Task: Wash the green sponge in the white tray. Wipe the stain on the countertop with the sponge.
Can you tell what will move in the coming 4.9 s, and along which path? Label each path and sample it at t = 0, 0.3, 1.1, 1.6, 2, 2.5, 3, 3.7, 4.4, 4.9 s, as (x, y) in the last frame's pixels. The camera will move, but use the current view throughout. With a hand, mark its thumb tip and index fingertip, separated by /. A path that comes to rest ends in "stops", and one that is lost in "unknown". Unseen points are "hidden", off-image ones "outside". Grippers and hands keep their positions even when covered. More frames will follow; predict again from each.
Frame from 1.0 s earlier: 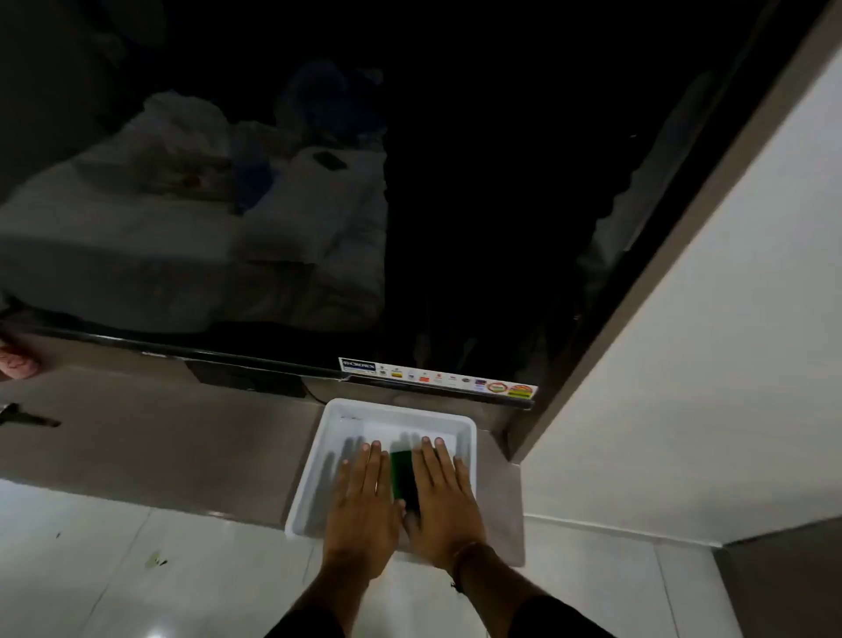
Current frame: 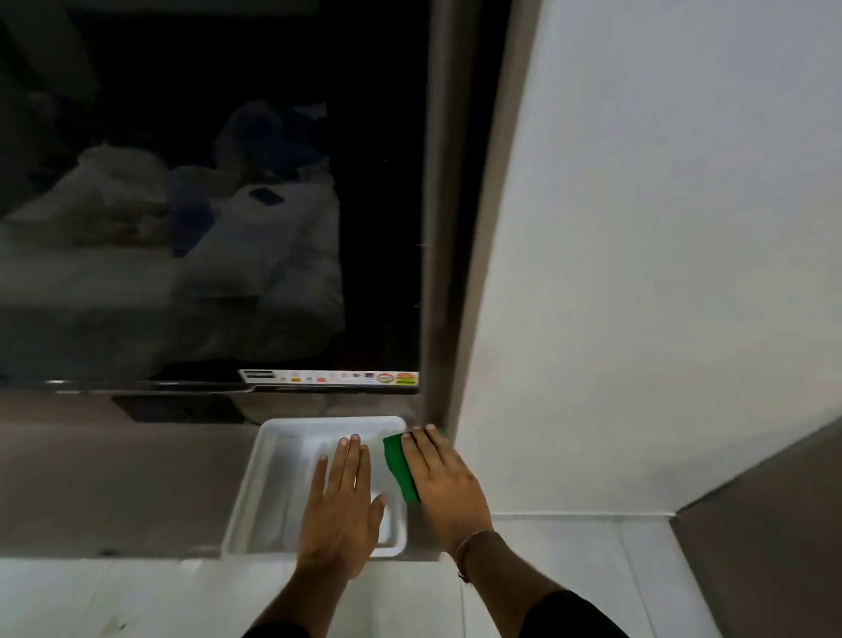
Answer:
green sponge: (405, 466) (637, 509) outside outside outside outside outside outside outside outside
left hand: (383, 489)/(360, 444) (639, 553)/(589, 481) outside outside outside outside outside stops
right hand: (410, 507)/(408, 445) (667, 571)/(665, 495) outside outside outside outside outside outside outside outside

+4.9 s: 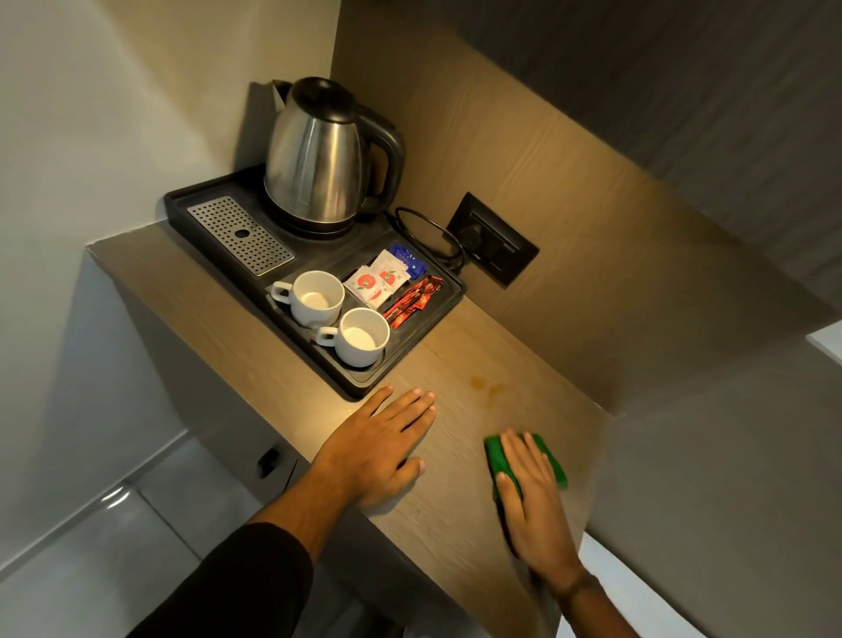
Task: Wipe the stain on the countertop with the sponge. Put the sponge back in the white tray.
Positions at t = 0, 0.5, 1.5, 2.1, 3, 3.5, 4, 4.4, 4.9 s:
green sponge: (522, 463) (531, 449) (495, 508) (513, 495) (314, 634) outside hidden hidden hidden
left hand: (426, 456)/(435, 403) (426, 457)/(434, 405) (425, 459)/(436, 405) (424, 458)/(432, 406) outside/(136, 592) unknown
right hand: (513, 469)/(515, 433) (512, 450)/(515, 417) (470, 528)/(475, 481) (478, 488)/(510, 456) outside/(279, 613) unknown

